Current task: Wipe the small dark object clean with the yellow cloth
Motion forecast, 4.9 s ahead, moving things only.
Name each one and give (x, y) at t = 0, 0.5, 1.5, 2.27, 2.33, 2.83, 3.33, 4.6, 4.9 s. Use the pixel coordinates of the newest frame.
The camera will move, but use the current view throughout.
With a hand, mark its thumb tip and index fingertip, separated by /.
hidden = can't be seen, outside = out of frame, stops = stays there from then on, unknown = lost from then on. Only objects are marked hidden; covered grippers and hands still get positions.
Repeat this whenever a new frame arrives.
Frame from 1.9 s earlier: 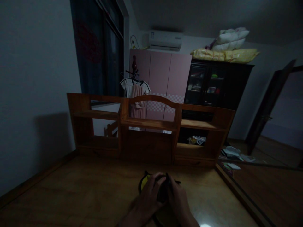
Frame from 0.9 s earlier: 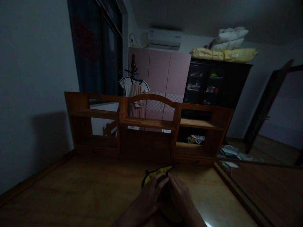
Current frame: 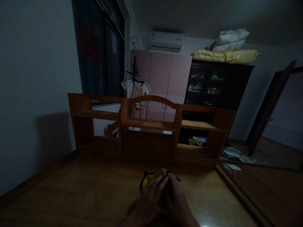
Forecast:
small dark round jar: (163, 191) (162, 192) (160, 185) (159, 185) (159, 185) (156, 181) (159, 185) (156, 181) (157, 182)
left hand: (167, 204)/(166, 179) (166, 203)/(165, 177) (164, 196)/(162, 173) (161, 193)/(160, 172) (162, 192)/(159, 172) (160, 188)/(156, 169) (164, 193)/(159, 172) (162, 188)/(155, 169) (160, 188)/(157, 170)
right hand: (170, 188)/(168, 174) (168, 190)/(166, 174) (169, 185)/(165, 173) (169, 183)/(165, 175) (169, 183)/(165, 175) (168, 181)/(164, 177) (167, 185)/(163, 181) (169, 181)/(163, 180) (167, 183)/(163, 181)

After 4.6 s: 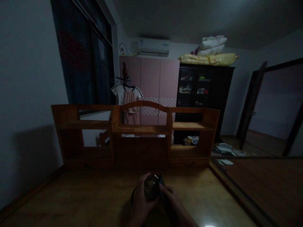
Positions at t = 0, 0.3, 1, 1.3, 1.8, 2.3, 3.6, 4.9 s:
small dark round jar: (151, 187) (152, 189) (153, 189) (153, 189) (156, 192) (156, 192) (158, 195) (158, 196)
yellow and grey cloth: (162, 202) (162, 203) (160, 203) (160, 203) (158, 205) stops
left hand: (157, 193)/(150, 175) (156, 194)/(152, 176) (157, 195)/(152, 177) (157, 196)/(153, 177) (154, 199)/(160, 184) (153, 198)/(161, 183) (154, 203)/(164, 187) (155, 204)/(164, 185)
right hand: (163, 185)/(158, 185) (162, 187)/(158, 186) (161, 187)/(156, 184) (161, 186)/(156, 185) (161, 192)/(159, 185) (162, 192)/(159, 184) (164, 195)/(161, 180) (163, 189)/(160, 185)

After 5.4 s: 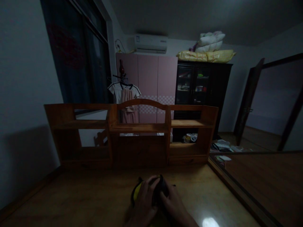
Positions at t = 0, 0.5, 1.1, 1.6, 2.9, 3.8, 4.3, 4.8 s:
yellow and grey cloth: (157, 204) (157, 204) (157, 207) (158, 207) (158, 212) (158, 214) stops
left hand: (152, 198)/(159, 180) (151, 202)/(161, 182) (156, 199)/(161, 181) (153, 200)/(160, 180) (156, 201)/(160, 181) (157, 200)/(158, 180) (156, 200)/(159, 181) (160, 204)/(161, 182)
right hand: (161, 190)/(159, 181) (162, 192)/(159, 181) (164, 189)/(160, 190) (162, 192)/(159, 189) (163, 195)/(162, 178) (164, 189)/(163, 188) (163, 191)/(162, 184) (164, 195)/(161, 179)

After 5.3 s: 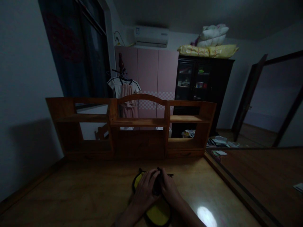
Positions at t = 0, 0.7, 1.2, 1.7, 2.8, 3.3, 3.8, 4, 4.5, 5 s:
left hand: (158, 191)/(160, 171) (157, 190)/(160, 172) (157, 190)/(160, 171) (158, 189)/(160, 171) (157, 189)/(160, 170) (158, 189)/(160, 171) (156, 188)/(158, 170) (154, 186)/(157, 169) (155, 188)/(160, 171) (156, 188)/(161, 171)

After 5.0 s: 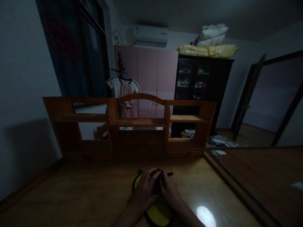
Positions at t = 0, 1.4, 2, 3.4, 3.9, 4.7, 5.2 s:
small dark round jar: (156, 183) (155, 182) (156, 183) (151, 177) (151, 177) (151, 176) (155, 180)
left hand: (156, 189)/(161, 172) (155, 189)/(159, 171) (158, 189)/(159, 171) (155, 182)/(150, 166) (155, 183)/(151, 165) (153, 182)/(151, 166) (157, 187)/(157, 168)

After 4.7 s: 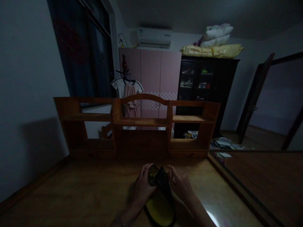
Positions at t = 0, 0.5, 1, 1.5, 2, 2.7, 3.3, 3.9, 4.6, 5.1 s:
small dark round jar: (153, 176) (157, 180) (161, 184) (162, 183) (162, 184) (161, 185) stops
left hand: (156, 182)/(154, 165) (159, 186)/(159, 168) (158, 192)/(165, 175) (167, 196)/(164, 172) (166, 196)/(165, 173) (165, 194)/(164, 174) (164, 193)/(159, 172) stops
right hand: (172, 172)/(167, 165) (163, 178)/(162, 174) (167, 182)/(163, 169) (170, 178)/(165, 170) (170, 178)/(166, 171) (169, 179)/(164, 172) (168, 180)/(164, 170) stops

